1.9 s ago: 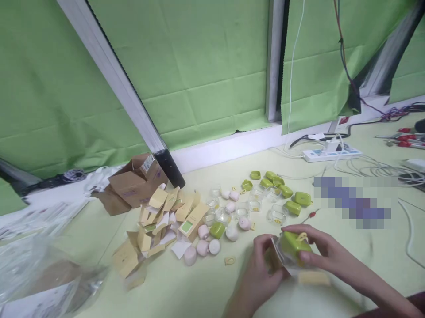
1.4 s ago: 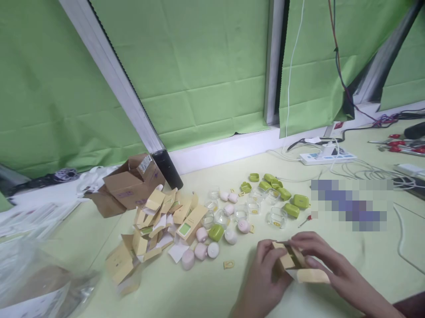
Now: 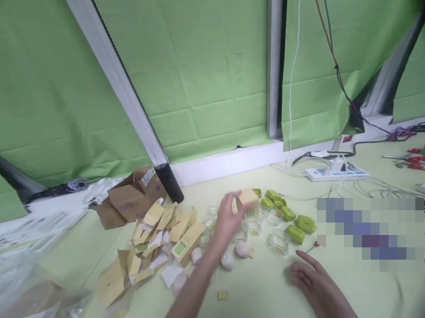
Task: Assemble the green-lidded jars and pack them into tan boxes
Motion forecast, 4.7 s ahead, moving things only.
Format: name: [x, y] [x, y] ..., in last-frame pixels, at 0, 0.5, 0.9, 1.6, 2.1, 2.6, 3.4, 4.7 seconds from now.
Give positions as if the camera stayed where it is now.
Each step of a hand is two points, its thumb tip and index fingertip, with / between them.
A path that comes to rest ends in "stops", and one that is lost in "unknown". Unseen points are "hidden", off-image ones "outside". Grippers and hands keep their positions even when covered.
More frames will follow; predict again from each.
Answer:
tan box: [247, 201] [230, 189] stops
green lid: [213, 257] [213, 257] [216, 258] [219, 255] [235, 244] [244, 254] [245, 264] [237, 294]
small yellow loop: [251, 254] [251, 254] [257, 260] [271, 274] [244, 241] [245, 252] hidden [235, 301]
pale pink rounded insert: [242, 249] [242, 249] [242, 249] [242, 249] hidden hidden hidden [252, 258]
left hand: [248, 208]/[243, 198] [233, 203]/[231, 196] [222, 264]/[221, 251] [211, 265]/[218, 254] [224, 236]/[230, 226] [240, 253]/[245, 248] [248, 266]/[244, 263] [226, 292]/[226, 271]

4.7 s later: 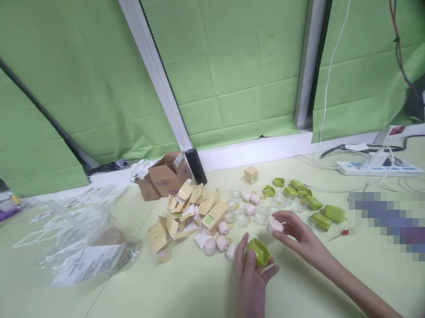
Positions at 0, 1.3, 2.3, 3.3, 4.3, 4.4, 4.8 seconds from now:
green lid: [259, 253] hidden [277, 279] [285, 273] [277, 281] [278, 282] [283, 282]
pale pink rounded insert: [275, 227] [280, 271] [286, 277] [288, 264] [284, 278] [287, 279] [296, 285]
left hand: [251, 248]/[248, 236] [268, 258]/[277, 258] [284, 285]/[275, 271] [273, 257]/[283, 254] [272, 268]/[281, 260] [276, 272]/[285, 266] [286, 280]/[289, 268]
right hand: [273, 233]/[269, 223] [280, 280]/[269, 260] [287, 287]/[274, 274] [289, 267]/[281, 254] [286, 293]/[272, 268] [290, 293]/[273, 269] [297, 301]/[281, 276]

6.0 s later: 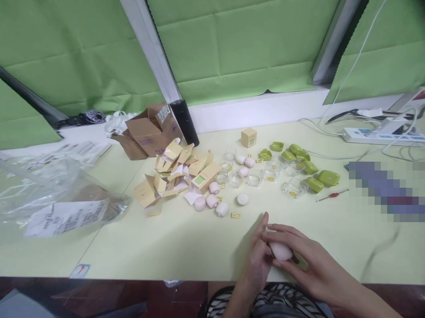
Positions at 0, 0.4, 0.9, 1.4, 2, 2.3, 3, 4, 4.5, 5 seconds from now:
green lid: [274, 252] [274, 241] [272, 254] [267, 247] [318, 210] [318, 202] [282, 210] [283, 207] [300, 176] [295, 185]
small yellow loop: hidden hidden hidden hidden hidden [332, 205] [283, 204] [284, 207] [307, 173] [297, 178]
pale pink rounded insert: [281, 251] [275, 245] [279, 256] [274, 248] [310, 204] [306, 203] hidden hidden hidden hidden
clear jar body: [254, 179] [254, 179] [254, 179] [254, 179] [254, 179] [263, 189] [269, 211] [275, 212] [290, 173] hidden
tan box with green label: [205, 178] [205, 178] [205, 178] [205, 178] [205, 178] [205, 178] [205, 178] [225, 173] [278, 203] [275, 204]
left hand: [270, 242]/[266, 216] [289, 254]/[274, 232] [301, 275]/[283, 255] [288, 255]/[277, 244] [263, 188]/[258, 172] [264, 198]/[272, 184] [277, 222]/[268, 193] [234, 178]/[222, 159] [299, 220]/[277, 184] [296, 218]/[275, 189]
right hand: [277, 259]/[263, 236] [294, 256]/[284, 238] [296, 267]/[293, 266] [288, 258]/[288, 257] [312, 210]/[310, 195] [315, 209]/[315, 190] [280, 219]/[268, 200] [280, 216]/[277, 195] [300, 173]/[292, 165] [288, 184]/[282, 178]

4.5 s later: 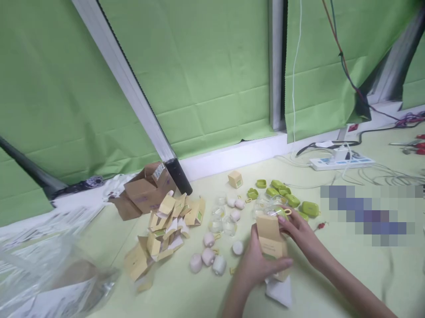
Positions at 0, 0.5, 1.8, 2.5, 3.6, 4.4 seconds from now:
green lid: [282, 215] [282, 224] hidden hidden hidden hidden
tan box with green label: [272, 247] [271, 248] [276, 253] hidden [277, 254] [282, 252]
left hand: [292, 264]/[268, 225] [290, 262]/[268, 231] [268, 238]/[270, 232] unknown
right hand: [279, 213]/[275, 204] [274, 224]/[271, 218] [295, 291]/[279, 275] [313, 245]/[311, 229] [297, 281]/[287, 272] [304, 270]/[299, 239]

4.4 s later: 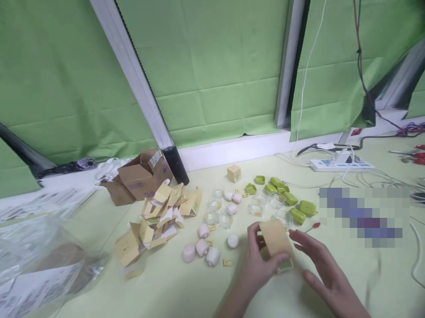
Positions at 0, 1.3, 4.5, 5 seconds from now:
tan box with green label: [278, 248] [290, 257] [241, 173] [241, 173]
green lid: [250, 189] [250, 189] [247, 180] [239, 214]
small yellow loop: [228, 262] [228, 262] [237, 240] [250, 214]
left hand: [286, 258]/[264, 228] [305, 283]/[283, 247] [243, 176]/[243, 173] [231, 210]/[231, 207]
right hand: [299, 267]/[296, 237] [291, 239]/[286, 243] [237, 241]/[234, 234] [253, 213]/[250, 213]

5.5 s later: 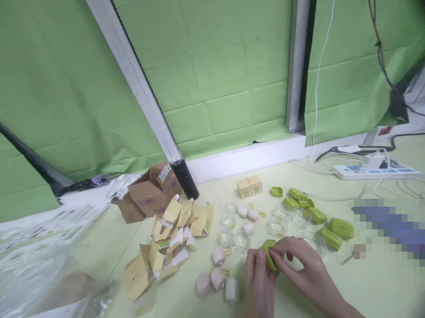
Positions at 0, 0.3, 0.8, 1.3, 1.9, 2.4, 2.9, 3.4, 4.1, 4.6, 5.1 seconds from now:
green lid: [269, 254] [271, 255] [275, 250] [287, 269] [298, 281] [287, 261] [306, 295] [288, 266] [287, 272] [294, 294] [296, 299]
small yellow loop: [271, 251] hidden hidden hidden [281, 275] [284, 262] [305, 294] [288, 266] hidden hidden hidden
pale pink rounded insert: [252, 215] [252, 215] [252, 215] [252, 215] [252, 215] [252, 215] [252, 215] [263, 212] [292, 264] [300, 285] [306, 294]
left hand: [262, 252]/[268, 258] [264, 253]/[268, 262] [270, 254]/[274, 253] [290, 274]/[278, 270] [290, 284]/[277, 277] [278, 259]/[281, 246] [296, 290]/[305, 272] [286, 274]/[278, 248] [278, 265]/[284, 256] [284, 267]/[304, 266] [296, 280]/[306, 280]
right hand: [273, 255]/[271, 260] [273, 257]/[275, 265] [280, 248]/[279, 259] [290, 263]/[290, 275] [302, 299]/[287, 271] [337, 222]/[326, 220] [279, 211]/[274, 211] [263, 216]/[260, 206] [299, 275]/[289, 262] [300, 292]/[287, 283] [307, 300]/[297, 294]

